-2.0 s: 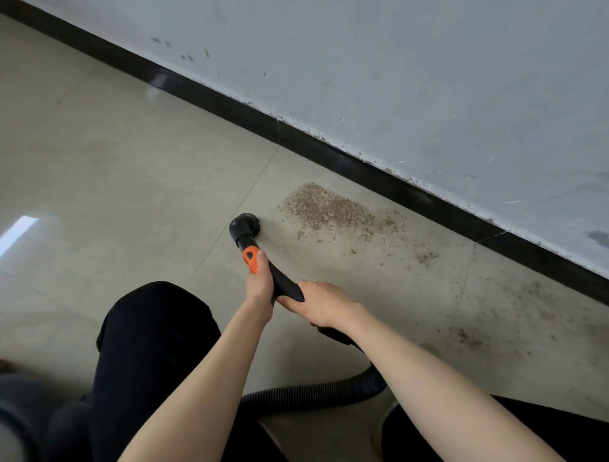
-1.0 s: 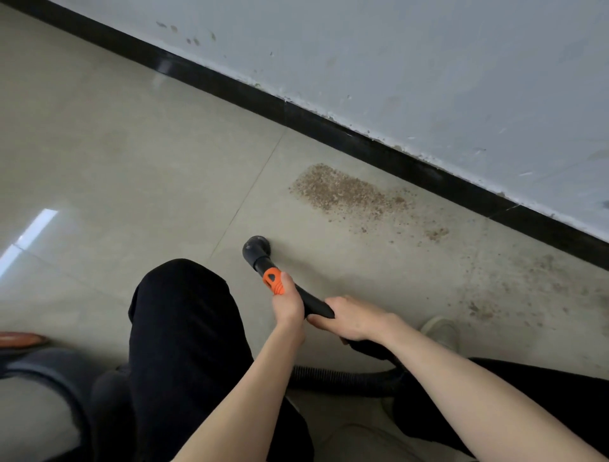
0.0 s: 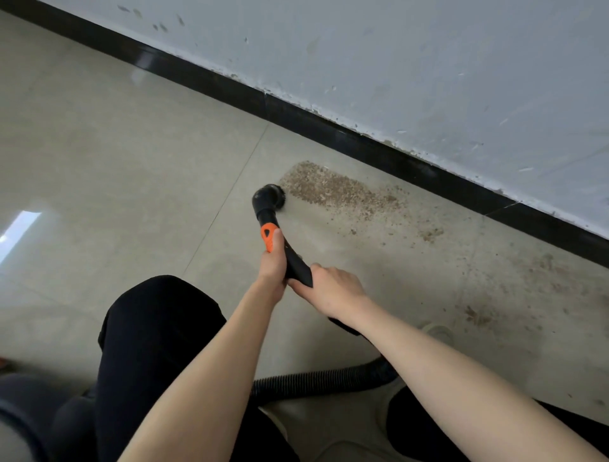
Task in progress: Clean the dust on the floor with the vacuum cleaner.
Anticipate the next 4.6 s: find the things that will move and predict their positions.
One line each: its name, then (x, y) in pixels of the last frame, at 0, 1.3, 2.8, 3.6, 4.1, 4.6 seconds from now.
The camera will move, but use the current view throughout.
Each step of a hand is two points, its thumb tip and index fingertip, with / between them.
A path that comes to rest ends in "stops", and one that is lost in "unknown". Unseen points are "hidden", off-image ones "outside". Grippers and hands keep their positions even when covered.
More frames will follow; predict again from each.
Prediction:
black and orange vacuum wand with hose: (291, 261) (351, 288) (333, 259) (327, 265) (298, 223) (330, 234)
left hand: (280, 230)/(292, 249) (347, 254)/(350, 274) (330, 225)/(333, 248) (322, 232)/(326, 253) (293, 192)/(297, 214) (330, 200)/(331, 224)
right hand: (288, 278)/(314, 281) (341, 304)/(359, 318) (323, 272)/(341, 289) (317, 280)/(337, 292) (293, 235)/(312, 248) (322, 243)/(339, 260)

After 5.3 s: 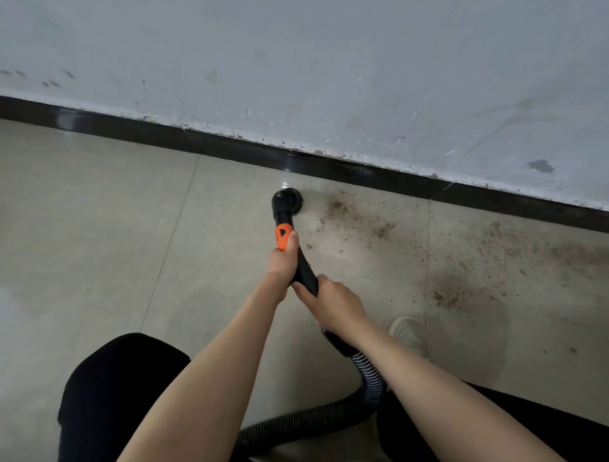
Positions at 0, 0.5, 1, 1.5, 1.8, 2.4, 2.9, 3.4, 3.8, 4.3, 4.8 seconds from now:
black and orange vacuum wand with hose: (302, 267) (258, 240) (309, 259) (322, 254) (362, 245) (393, 258) (358, 248) (364, 270) (388, 274) (422, 272) (396, 267)
left hand: (295, 233)/(301, 255) (249, 208)/(255, 230) (301, 224)/(306, 246) (311, 222)/(316, 240) (350, 215)/(355, 232) (385, 228)/(386, 247) (351, 219)/(350, 232) (356, 234)/(353, 250) (387, 238)/(386, 259) (425, 239)/(421, 261) (394, 234)/(387, 251)
right hand: (292, 282)/(313, 295) (251, 253)/(274, 264) (299, 272)/(320, 284) (317, 270)/(337, 277) (361, 261)/(383, 269) (391, 276)/(408, 283) (355, 265)/(370, 278) (362, 286)/(373, 307) (388, 290)/(390, 309) (418, 287)/(419, 310) (396, 284)/(401, 303)

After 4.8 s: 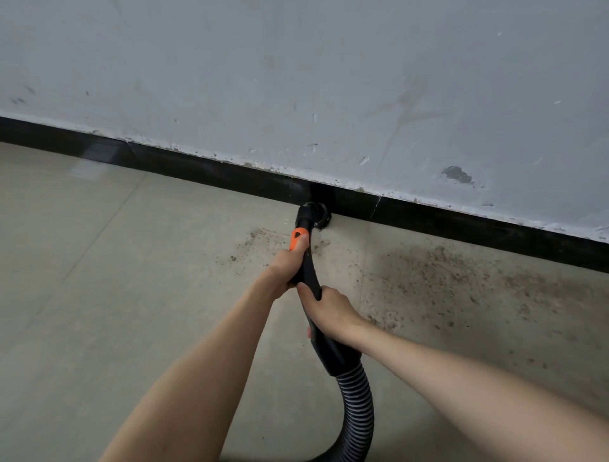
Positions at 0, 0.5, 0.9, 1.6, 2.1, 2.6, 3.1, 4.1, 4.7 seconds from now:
black and orange vacuum wand with hose: (306, 271) (237, 280) (270, 282) (224, 207) (265, 227) (355, 269) (298, 272) (195, 260) (216, 329)
left hand: (306, 235)/(307, 260) (230, 246)/(236, 266) (262, 243)/(268, 266) (204, 176)/(217, 194) (246, 192)/(260, 213) (345, 221)/(351, 253) (288, 228)/(295, 254) (183, 231)/(189, 249) (204, 293)/(209, 314)
right hand: (296, 283)/(306, 308) (231, 294)/(249, 308) (261, 293)/(276, 314) (219, 216)/(243, 231) (260, 239)/(283, 254) (348, 283)/(358, 303) (290, 286)/(306, 303) (185, 268)/(201, 285) (212, 347)/(233, 361)

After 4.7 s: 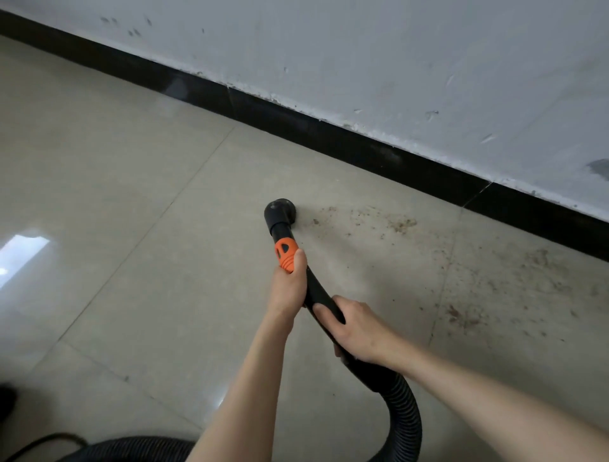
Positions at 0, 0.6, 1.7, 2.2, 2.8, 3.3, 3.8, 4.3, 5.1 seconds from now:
black and orange vacuum wand with hose: (313, 289) (339, 301) (347, 365) (345, 309) (367, 280) (343, 384) (379, 382) (413, 363) (394, 373)
left hand: (302, 251)/(305, 272) (324, 261)/(328, 280) (322, 320)/(331, 335) (325, 273)/(332, 286) (351, 245)/(359, 264) (331, 350)/(325, 348) (376, 342)/(373, 355) (410, 321)/(408, 343) (362, 320)/(369, 333)
right hand: (312, 304)/(326, 322) (337, 314)/(349, 334) (353, 390)/(370, 398) (349, 327)/(371, 340) (364, 295)/(385, 314) (356, 405)/(374, 423) (379, 373)/(384, 401) (413, 348)/(407, 376) (391, 357)/(400, 392)

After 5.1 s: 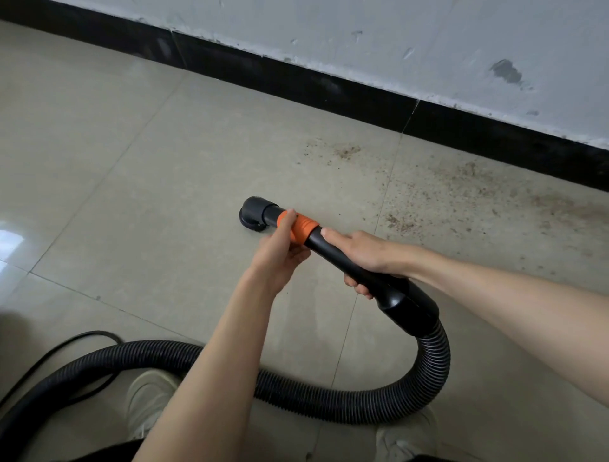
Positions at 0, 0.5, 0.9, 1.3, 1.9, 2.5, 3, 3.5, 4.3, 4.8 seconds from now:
black and orange vacuum wand with hose: (326, 248) (329, 248) (347, 274) (338, 294) (330, 235) (310, 188) (337, 192) (375, 193) (323, 211) (376, 218)
left hand: (298, 210)/(307, 224) (316, 204)/(316, 222) (346, 225)/(348, 249) (338, 240)/(339, 268) (316, 182)/(329, 202) (306, 143)/(306, 166) (338, 146)/(333, 172) (383, 151)/(374, 178) (318, 165)/(318, 190) (377, 172)/(372, 196)
right hand: (318, 227)/(330, 260) (329, 228)/(333, 267) (353, 258)/(345, 296) (334, 275)/(325, 316) (328, 218)/(322, 260) (305, 197)/(318, 222) (329, 200)/(338, 221) (367, 200)/(370, 224) (318, 218)/(329, 243) (371, 227)/(376, 254)

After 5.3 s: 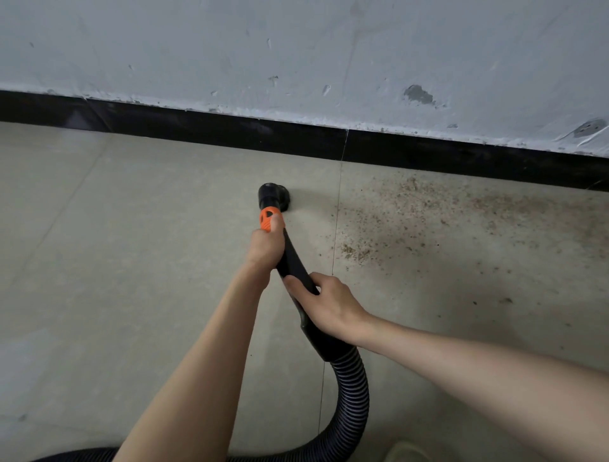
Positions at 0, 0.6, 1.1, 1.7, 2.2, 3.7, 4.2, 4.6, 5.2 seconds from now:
black and orange vacuum wand with hose: (290, 262) (314, 287) (323, 261) (300, 327) (320, 345) (314, 455) (331, 423) (386, 382) (367, 343)
left hand: (277, 212)/(280, 235) (309, 236)/(314, 259) (322, 214)/(324, 237) (308, 272)/(308, 291) (326, 286)/(324, 309) (324, 408)/(311, 421) (340, 373)/(327, 396) (395, 331)/(372, 338) (372, 292)/(361, 307)
right hand: (285, 273)/(302, 298) (305, 299)/(316, 324) (314, 270)/(324, 293) (292, 373)/(302, 388) (303, 366)/(310, 371) (285, 347)/(294, 355) (297, 326)/(306, 334) (358, 294)/(363, 303) (350, 260)/(356, 268)

